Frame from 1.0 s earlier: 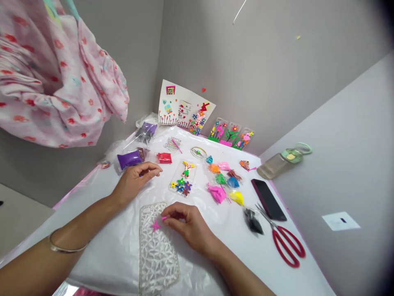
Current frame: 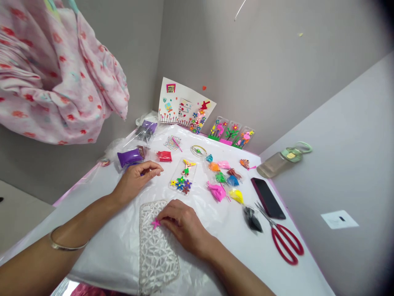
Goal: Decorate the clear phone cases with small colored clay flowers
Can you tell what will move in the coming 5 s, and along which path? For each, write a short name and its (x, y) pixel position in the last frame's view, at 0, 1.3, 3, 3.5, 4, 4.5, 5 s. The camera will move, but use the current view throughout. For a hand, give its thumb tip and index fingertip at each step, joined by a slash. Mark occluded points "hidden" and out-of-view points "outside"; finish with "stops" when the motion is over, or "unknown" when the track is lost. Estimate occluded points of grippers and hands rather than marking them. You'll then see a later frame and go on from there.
pink sculpting tool: (227, 195) hidden hidden (226, 186) (223, 186) (210, 193) (175, 210)
bag of bright pink clay: (217, 192) (216, 189) (212, 189) (209, 186) stops
left hand: (161, 170)/(162, 172) (164, 173)/(162, 173) (167, 180)/(165, 180) (150, 203)/(150, 204) (147, 207)/(148, 205) (152, 204)/(148, 204) (152, 204)/(148, 204)
right hand: (160, 222)/(154, 224) (216, 193)/(216, 184) (213, 190)/(211, 188) (228, 190)/(225, 189) (229, 194)/(226, 197) (209, 192)/(205, 194) (173, 210)/(170, 221)

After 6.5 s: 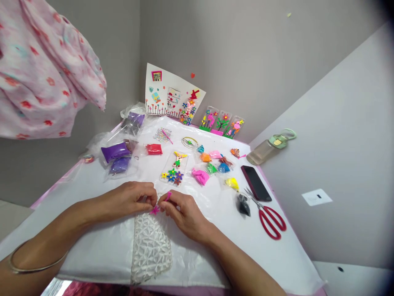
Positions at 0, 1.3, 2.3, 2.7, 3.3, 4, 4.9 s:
pink sculpting tool: (167, 198) (210, 196) stops
small lump of purple clay: hidden (157, 198) (149, 182) (147, 180) (146, 192) (151, 197) (141, 181)
left hand: (154, 206)/(151, 210) (158, 201)/(171, 181) (152, 182)/(158, 184) (157, 185)/(154, 188) (165, 193)/(166, 191) (162, 198)/(162, 199) (153, 175)/(154, 179)
right hand: (161, 203)/(159, 211) (162, 200)/(160, 199) (178, 191)/(171, 199) (172, 191)/(171, 195) (168, 191)/(169, 190) (161, 199)/(169, 196) (164, 201)/(164, 202)

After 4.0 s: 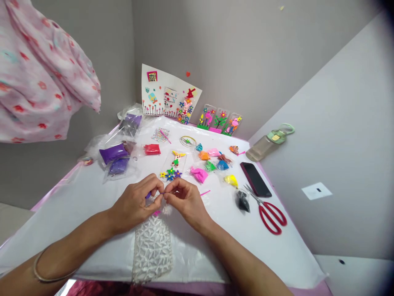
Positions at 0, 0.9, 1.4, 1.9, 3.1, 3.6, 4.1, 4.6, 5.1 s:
small pink clay flower: (156, 213) (156, 213) (156, 213) (156, 213) (153, 208) (155, 205) (161, 198) (164, 195) (164, 194)
small lump of purple clay: (148, 196) (138, 181) (139, 183) (139, 183) hidden hidden hidden (143, 190) (145, 191)
left hand: (160, 197)/(160, 198) (150, 174)/(152, 178) (151, 174)/(154, 178) (151, 174)/(154, 179) (151, 174)/(153, 178) (152, 174)/(156, 178) (158, 177)/(152, 189) (163, 193)/(161, 199) (164, 195)/(162, 199)
right hand: (158, 198)/(166, 194) (161, 199)/(162, 201) (158, 206)/(162, 206) (154, 213)/(153, 213) (157, 209)/(155, 210) (160, 210)/(160, 207) (165, 200)/(163, 200) (166, 197)/(166, 197) (160, 198)/(164, 194)

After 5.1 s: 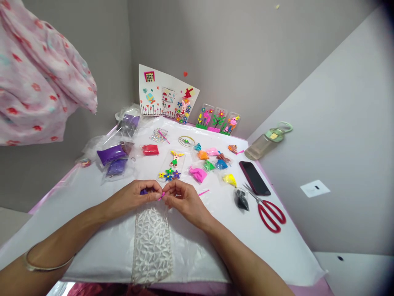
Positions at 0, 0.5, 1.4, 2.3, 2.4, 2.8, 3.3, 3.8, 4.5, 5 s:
small pink clay flower: (163, 195) (162, 195) (163, 192) (162, 174) (165, 169) stops
pink sculpting tool: (204, 192) (204, 192) (204, 192) (204, 192) (204, 192) (204, 192) (204, 192) (204, 192) (204, 192) (189, 198)
small lump of purple clay: (143, 192) (143, 190) (143, 190) (141, 172) (146, 165) (152, 163) (151, 164) (151, 165) hidden hidden
left hand: (163, 195)/(161, 200) (164, 191)/(161, 194) (162, 195)/(158, 196) (159, 175)/(159, 177) (162, 169)/(161, 171) (163, 167)/(162, 170) (162, 166)/(162, 168) (162, 168)/(161, 170) (160, 168)/(159, 171) (157, 167)/(157, 172)
right hand: (158, 199)/(162, 194) (159, 201)/(164, 191) (158, 201)/(162, 187) (176, 178)/(175, 186) (178, 178)/(176, 185) (179, 179)/(177, 185) (178, 179)/(177, 185) (179, 179)/(177, 186) (194, 182)/(191, 184) (198, 201)/(192, 203)

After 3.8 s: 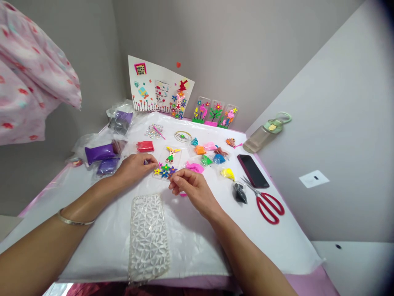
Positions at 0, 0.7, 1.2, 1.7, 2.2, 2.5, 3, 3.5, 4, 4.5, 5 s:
pink sculpting tool: (183, 195) (183, 195) (185, 196) (183, 151) (178, 149) (175, 154) (176, 150) (170, 165) (169, 166) (169, 161) (168, 165)
left hand: (158, 164)/(157, 167) (155, 165)/(155, 168) (152, 163)/(153, 169) (145, 159)/(151, 162) (150, 165)/(155, 173) (153, 164)/(157, 170) (153, 161)/(157, 167) (153, 164)/(158, 169) (153, 163)/(158, 170) (152, 164)/(158, 172) (152, 166)/(159, 166)
right hand: (172, 175)/(171, 183) (190, 177)/(187, 180) (195, 196)/(190, 199) (179, 149)/(175, 152) (174, 153)/(172, 158) (171, 158)/(169, 163) (175, 155)/(172, 159) (175, 171)/(164, 167) (172, 171)/(163, 169) (171, 165)/(164, 166) (171, 169)/(162, 168)

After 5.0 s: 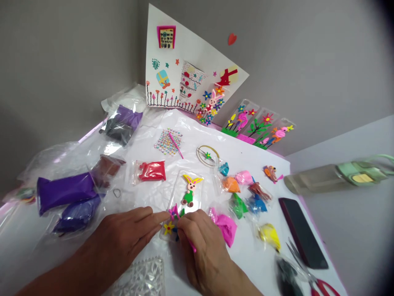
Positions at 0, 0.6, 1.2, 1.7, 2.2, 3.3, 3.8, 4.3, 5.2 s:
pink sculpting tool: (187, 236) (191, 227) (197, 211) (199, 208) (197, 210) (200, 220) (192, 231) (187, 234) (192, 228)
right hand: (189, 234)/(175, 234) (190, 227)/(181, 230) (198, 214)/(192, 218) (201, 209)/(196, 217) (197, 211)/(192, 219) (197, 224)/(191, 228) (194, 235)/(188, 239) (192, 242)/(184, 247) (194, 231)/(188, 236)

